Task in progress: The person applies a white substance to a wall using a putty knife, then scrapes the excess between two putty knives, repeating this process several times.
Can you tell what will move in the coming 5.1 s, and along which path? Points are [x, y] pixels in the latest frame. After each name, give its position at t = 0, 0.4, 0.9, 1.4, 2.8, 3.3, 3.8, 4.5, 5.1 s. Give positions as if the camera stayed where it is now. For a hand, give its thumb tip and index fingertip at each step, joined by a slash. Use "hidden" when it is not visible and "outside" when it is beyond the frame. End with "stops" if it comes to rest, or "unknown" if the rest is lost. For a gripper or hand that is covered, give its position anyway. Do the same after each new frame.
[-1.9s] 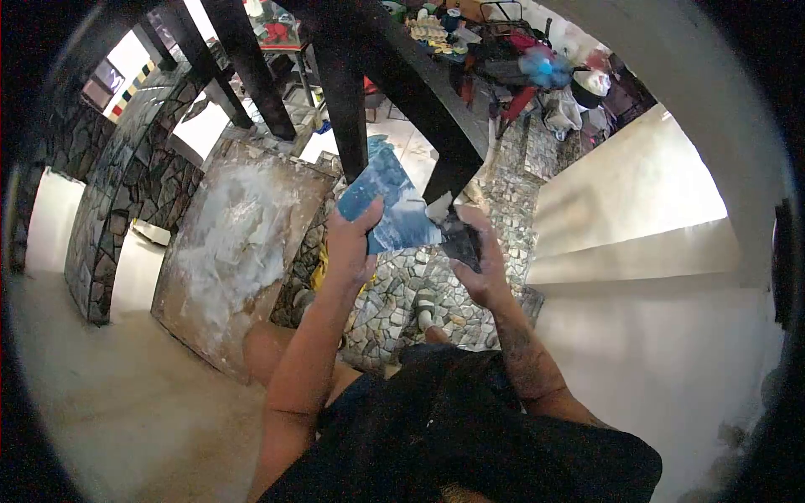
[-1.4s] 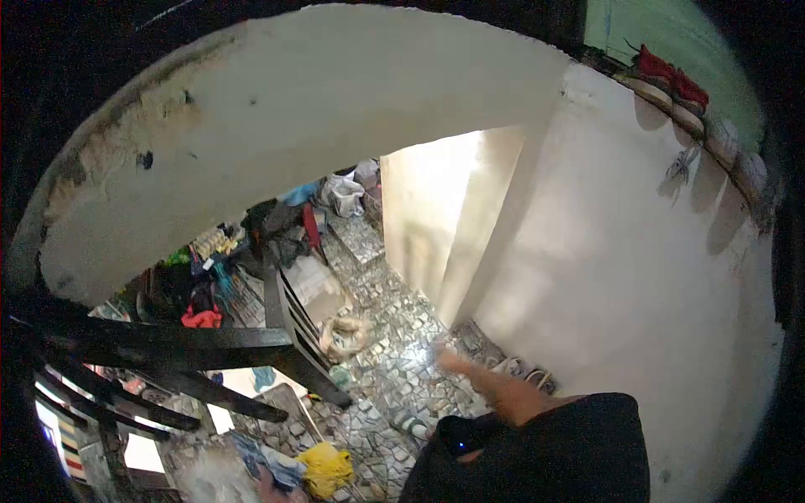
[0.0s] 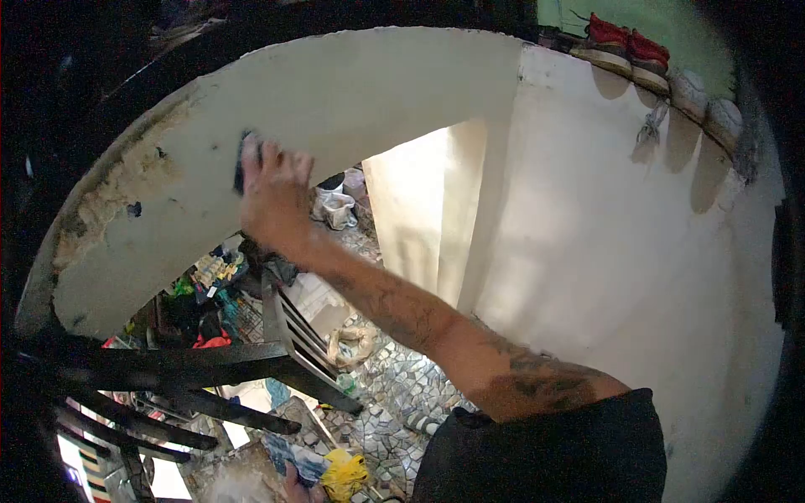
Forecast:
blue steel putty knife: [293, 459] [290, 472] [278, 463] [263, 446] [280, 452] [269, 453] [269, 451] [255, 470] [273, 454]
blue steel putty knife: [243, 161] [472, 106] [281, 139] [284, 401] [326, 396] [174, 238] [302, 389] [346, 439] [320, 407]
left hand: [283, 456]/[286, 446] [277, 465]/[280, 456] [279, 466]/[271, 454] [262, 452]/[254, 448] [271, 463]/[264, 469] [256, 461]/[253, 455] [265, 457]/[261, 447] [251, 472]/[244, 468] [268, 461]/[263, 457]
right hand: [251, 183]/[257, 137] [457, 118]/[473, 97] [278, 166]/[294, 124] [294, 406]/[276, 382] [340, 395]/[318, 387] [200, 232]/[140, 236] [326, 397]/[315, 391] [353, 437]/[344, 438] [336, 408]/[315, 394]

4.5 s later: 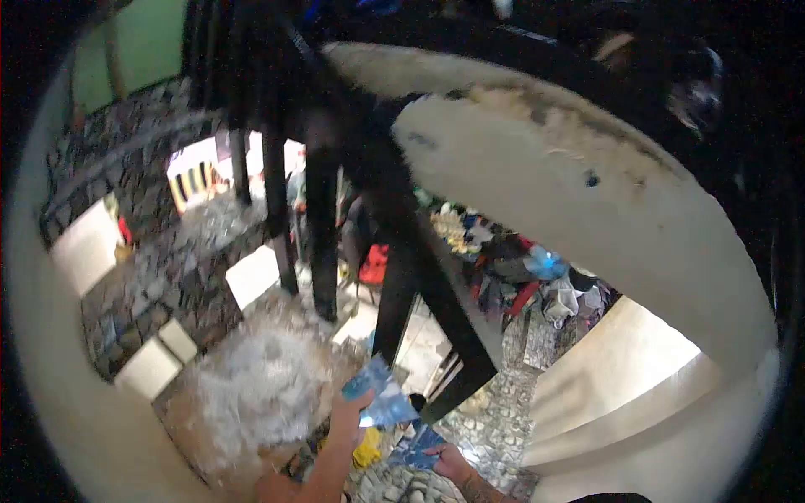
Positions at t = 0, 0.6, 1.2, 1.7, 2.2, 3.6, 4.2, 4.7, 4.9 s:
blue steel putty knife: [379, 396] [403, 404] [428, 409] [376, 392] [341, 369] [322, 374] [417, 411] [464, 432] [465, 426]
blue steel putty knife: [419, 446] [472, 422] [504, 408] [423, 446] [301, 376] [352, 367] [478, 449] [510, 450] hidden
left hand: [375, 394]/[369, 382] [395, 403]/[391, 395] [421, 406]/[419, 396] [363, 389]/[361, 381] [327, 364]/[327, 358] [311, 371]/[314, 360] [403, 409]/[408, 399] [448, 426]/[454, 423] [454, 417]/[455, 417]
right hand: [426, 452]/[419, 445] [481, 436]/[479, 412] [507, 431]/[523, 392] [442, 452]/[416, 438] [310, 375]/[295, 370] [369, 386]/[346, 356] [482, 459]/[472, 439] [513, 458]/[510, 440] [480, 472]/[473, 455]

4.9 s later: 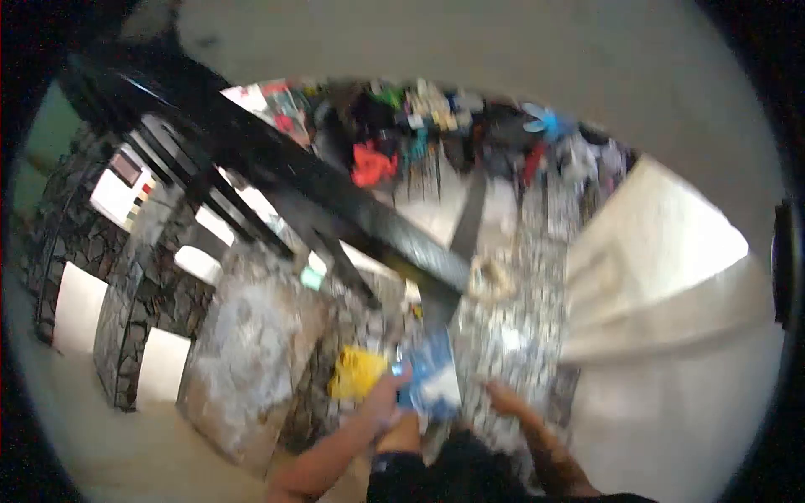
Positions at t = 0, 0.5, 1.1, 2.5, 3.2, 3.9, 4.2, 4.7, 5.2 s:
blue steel putty knife: [428, 375] [276, 383] [316, 305] [220, 340] [184, 403] [335, 376] [355, 385] [290, 336] [211, 402]
blue steel putty knife: hidden hidden hidden outside [322, 471] [362, 386] [372, 398] [425, 451] [322, 476]
left hand: [407, 368]/[416, 363] [253, 379]/[275, 367] [238, 243]/[309, 264] [189, 311]/[228, 318] [153, 364]/[195, 357] [346, 338]/[345, 349] [361, 349]/[353, 352] [282, 317]/[302, 316] [177, 372]/[215, 356]
right hand: [488, 402]/[479, 380] [498, 428]/[507, 420] [510, 475]/[509, 477] outside outside/[325, 475] [368, 405]/[353, 369] [380, 416]/[358, 378] [399, 498]/[464, 415] [328, 488]/[294, 445]

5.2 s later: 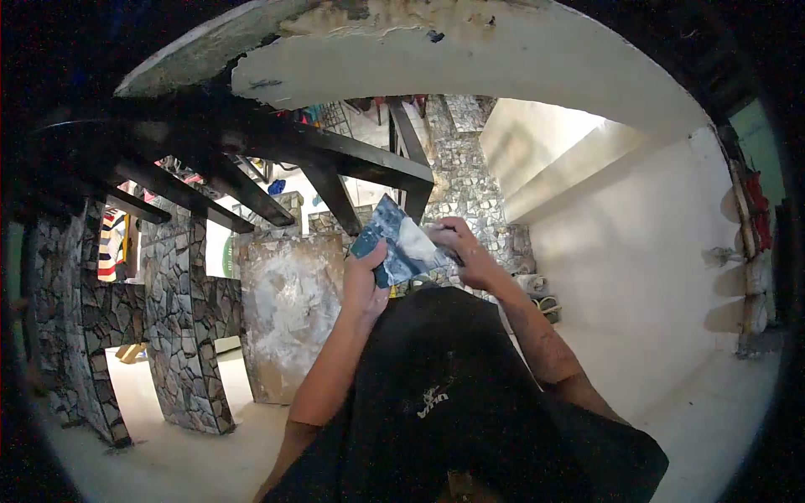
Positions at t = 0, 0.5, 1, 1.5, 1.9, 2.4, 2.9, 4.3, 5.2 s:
blue steel putty knife: [398, 244] [365, 219] [374, 213] [363, 209] [362, 222] [370, 234] [380, 251] [335, 230] [394, 224]
blue steel putty knife: [447, 249] [410, 234] [398, 225] [384, 225] [462, 205] [445, 245] [396, 235] [447, 240] [391, 170]
left hand: [380, 239]/[385, 229] [353, 228]/[363, 234] [362, 221]/[368, 233] [358, 219]/[359, 227] [348, 218]/[351, 208] [353, 227]/[360, 218] [372, 234]/[376, 235] [314, 231]/[326, 219] [363, 230]/[383, 215]
right hand: [448, 260]/[434, 238] [412, 259]/[390, 231] [434, 241]/[405, 229] [426, 244]/[392, 230] [461, 233]/[467, 190] [460, 262]/[438, 236] [430, 246]/[395, 235] [456, 261]/[451, 229] [450, 271]/[443, 258]

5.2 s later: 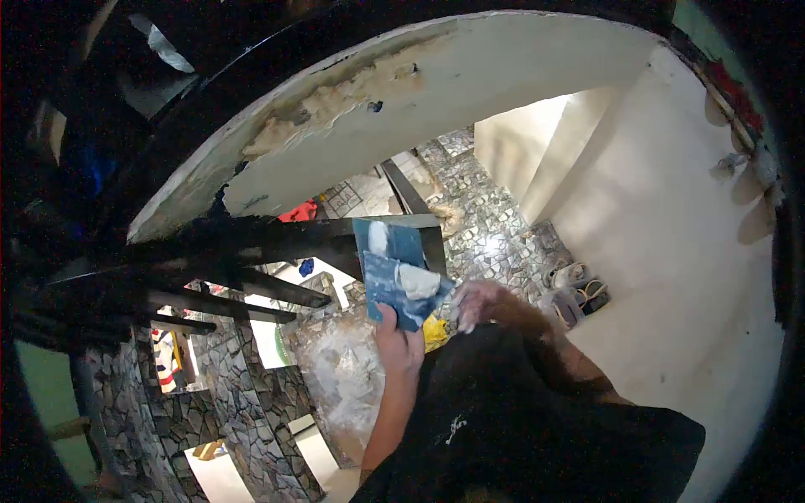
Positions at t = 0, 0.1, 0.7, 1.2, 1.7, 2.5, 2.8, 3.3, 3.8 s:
blue steel putty knife: [405, 289] [399, 279] [379, 281] [406, 281] [502, 248] [537, 226] [494, 197] [474, 224] [461, 221]
blue steel putty knife: [386, 244] [375, 237] [350, 239] [380, 235] [400, 284] [428, 242] [453, 211] [444, 218] [431, 220]
left hand: [380, 303]/[394, 284] [377, 295]/[392, 277] [359, 300]/[367, 276] [385, 299]/[400, 277] [404, 306]/[394, 298] [411, 235]/[410, 229] [445, 206]/[438, 206] [445, 226]/[442, 218] [431, 226]/[431, 213]
right hand: [466, 313]/[458, 303] [445, 320]/[440, 305] [497, 270]/[493, 252] [430, 311]/[436, 294] [524, 250]/[523, 232] [552, 246]/[548, 239] [505, 219]/[498, 195] [491, 254]/[471, 223] [467, 261]/[451, 243]

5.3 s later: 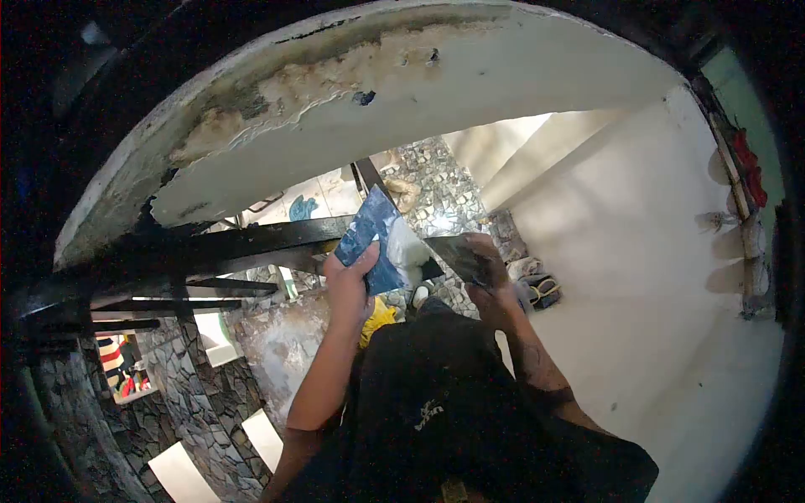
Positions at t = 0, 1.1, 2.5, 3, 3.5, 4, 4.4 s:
blue steel putty knife: [458, 258] [422, 256] [425, 301] [564, 140] [526, 46] [429, 48] [373, 164]
blue steel putty knife: [381, 243] [400, 240] [398, 251] [392, 284] [374, 282] [364, 271] [353, 279]
left hand: [380, 248]/[372, 236] [393, 245]/[393, 251] [381, 255]/[377, 261] [374, 271]/[382, 267] [356, 271]/[361, 266] [350, 260]/[357, 254] [333, 274]/[337, 262]
right hand: [451, 286]/[453, 248] [451, 284]/[424, 260] [450, 322]/[429, 297] [568, 155]/[577, 128] [503, 74]/[542, 41] [393, 84]/[459, 34] [372, 207]/[385, 130]

